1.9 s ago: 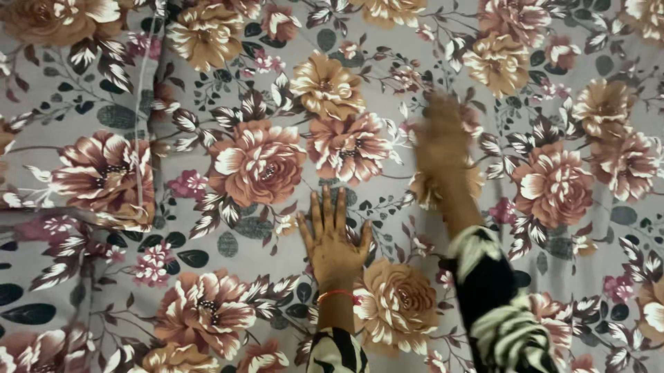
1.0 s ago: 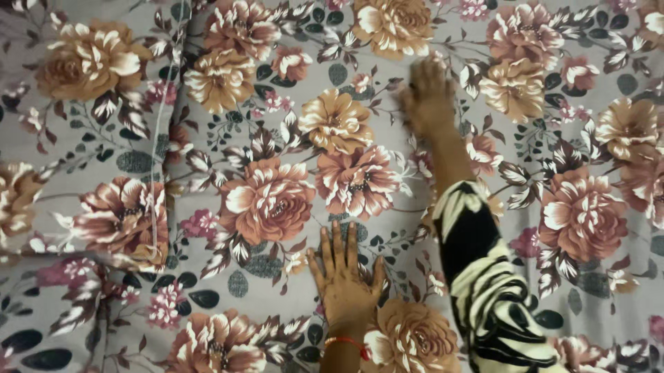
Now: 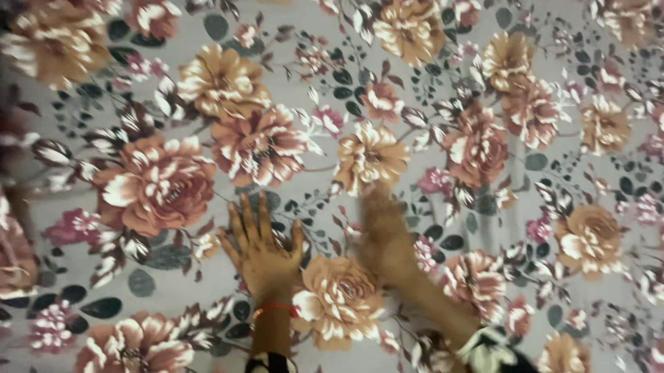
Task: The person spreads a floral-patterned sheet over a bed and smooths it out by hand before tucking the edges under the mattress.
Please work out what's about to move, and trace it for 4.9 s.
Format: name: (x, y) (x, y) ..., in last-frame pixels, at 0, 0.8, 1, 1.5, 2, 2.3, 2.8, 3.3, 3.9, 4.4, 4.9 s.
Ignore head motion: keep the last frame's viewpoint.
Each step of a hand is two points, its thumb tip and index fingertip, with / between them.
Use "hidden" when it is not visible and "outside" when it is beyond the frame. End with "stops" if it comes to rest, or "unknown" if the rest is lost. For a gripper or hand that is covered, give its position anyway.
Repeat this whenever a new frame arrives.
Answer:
grey floral bed sheet: (337, 186) (346, 150) (358, 145) (387, 149) (407, 156) (421, 169) (463, 178) (538, 194) (604, 178) (636, 151) outside
left hand: (297, 223)/(259, 193) (269, 94)/(233, 62) (278, 73)/(244, 40) (368, 147)/(349, 116) (384, 135)/(375, 103) (390, 136)/(381, 103) (485, 226)/(484, 190) (586, 260)/(587, 225) outside outside outside
right hand: (377, 222)/(389, 186) (395, 166)/(423, 136) (402, 148)/(431, 120) (396, 112)/(431, 85) (441, 134)/(454, 102) (466, 190)/(490, 161) (520, 208)/(548, 184) (614, 247)/(651, 225) outside outside outside

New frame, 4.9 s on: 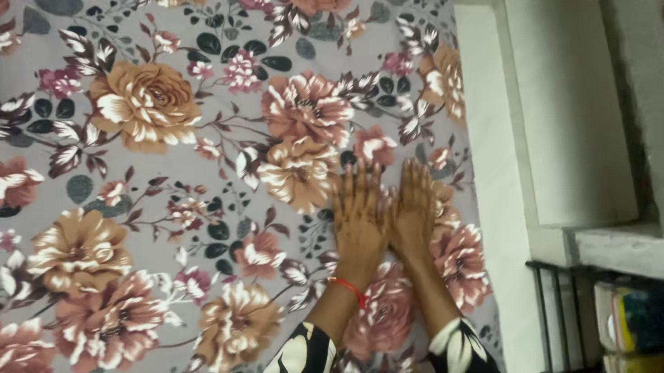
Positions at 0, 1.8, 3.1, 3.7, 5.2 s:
grey floral bed sheet: (239, 186) (268, 176) (249, 134) (253, 139) (286, 125)
left hand: (385, 203)/(370, 169) (356, 129)/(333, 98) (344, 152)/(340, 137) (342, 155)/(340, 142) (355, 120)/(348, 103)
right hand: (388, 187)/(407, 159) (374, 33)/(381, 30) unknown

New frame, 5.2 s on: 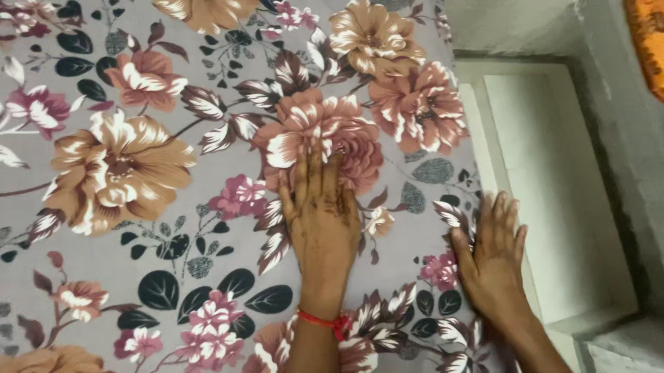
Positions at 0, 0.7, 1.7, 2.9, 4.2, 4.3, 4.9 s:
grey floral bed sheet: (239, 186) (259, 155) (158, 284) (218, 358) outside outside outside
left hand: (341, 182)/(330, 157) (348, 109)/(328, 77) (381, 278)/(340, 245) (356, 299)/(316, 269) outside outside outside
right hand: (439, 240)/(468, 198) (378, 216)/(397, 167) (326, 185)/(344, 138) (368, 257)/(374, 211) outside/(489, 371) outside outside

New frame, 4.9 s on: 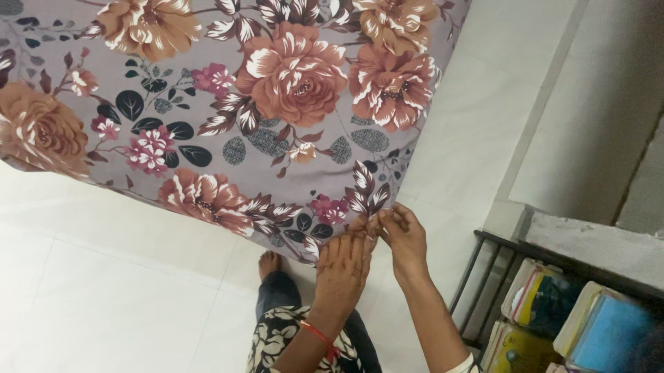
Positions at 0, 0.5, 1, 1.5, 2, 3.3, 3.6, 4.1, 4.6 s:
grey floral bed sheet: (233, 104) (208, 91) (201, 59) (234, 50) (235, 57) (229, 58) (232, 59) (232, 52) (239, 28)
left hand: (368, 256)/(363, 229) (339, 274)/(352, 246) (320, 212)/(349, 201) (320, 192)/(325, 189) (320, 189)/(326, 196) (326, 196)/(344, 192) (339, 202)/(347, 199) (360, 137)/(377, 144) (349, 140)/(354, 141)
right hand: (385, 213)/(388, 204) (375, 250)/(374, 238) (318, 233)/(339, 225) (277, 201)/(318, 199) (273, 204)/(306, 210) (287, 243)/(304, 236) (311, 251)/(311, 243) (345, 216)/(347, 205) (354, 168)/(354, 149)

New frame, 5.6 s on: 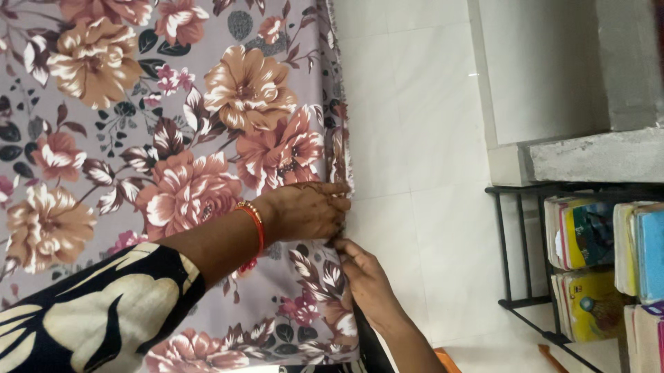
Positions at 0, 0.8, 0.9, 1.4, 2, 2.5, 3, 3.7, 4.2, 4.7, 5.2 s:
grey floral bed sheet: (176, 176) (130, 110) (130, 104) (128, 98) (125, 77) (142, 71) (122, 93) (123, 91) (129, 82) (124, 72) (131, 90)
left hand: (319, 228)/(321, 229) (299, 256)/(306, 260) (300, 256)/(308, 261) (295, 263)/(313, 273) (300, 229)/(327, 224) (299, 174)/(301, 170) (292, 178)/(305, 177) (257, 72)/(301, 71) (263, 96)/(278, 103) (253, 126)/(274, 118) (275, 140)/(323, 120)
right hand: (343, 261)/(326, 249) (314, 252)/(305, 242) (316, 256)/(302, 249) (321, 272)/(317, 267) (316, 261)/(309, 264) (299, 228)/(301, 222) (341, 132)/(304, 128) (322, 139)/(300, 148) (310, 158)/(294, 154) (318, 137)/(289, 142) (292, 148)/(290, 149)

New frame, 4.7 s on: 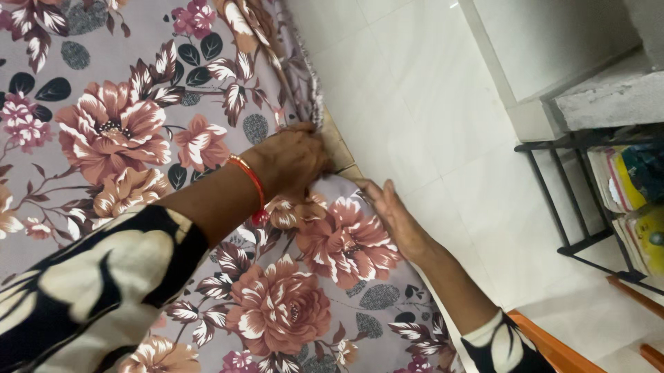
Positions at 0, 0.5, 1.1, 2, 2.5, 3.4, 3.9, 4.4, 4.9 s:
grey floral bed sheet: (187, 186) (190, 195) (180, 205) (178, 210) (184, 212) stops
left hand: (310, 188)/(325, 171) (334, 192)/(373, 159) (331, 193)/(350, 181) (342, 195)/(361, 179) (332, 204)/(345, 193) (274, 122)/(294, 95) (277, 133)/(313, 110) (282, 126)/(289, 120) (303, 128)/(314, 112)
right hand: (387, 183)/(346, 188) (350, 192)/(342, 189) (341, 215)/(336, 215) (362, 197)/(364, 184) (381, 195)/(362, 200) (319, 117)/(322, 103) (331, 103)/(330, 91) (328, 111)/(317, 110) (330, 100)/(303, 123)

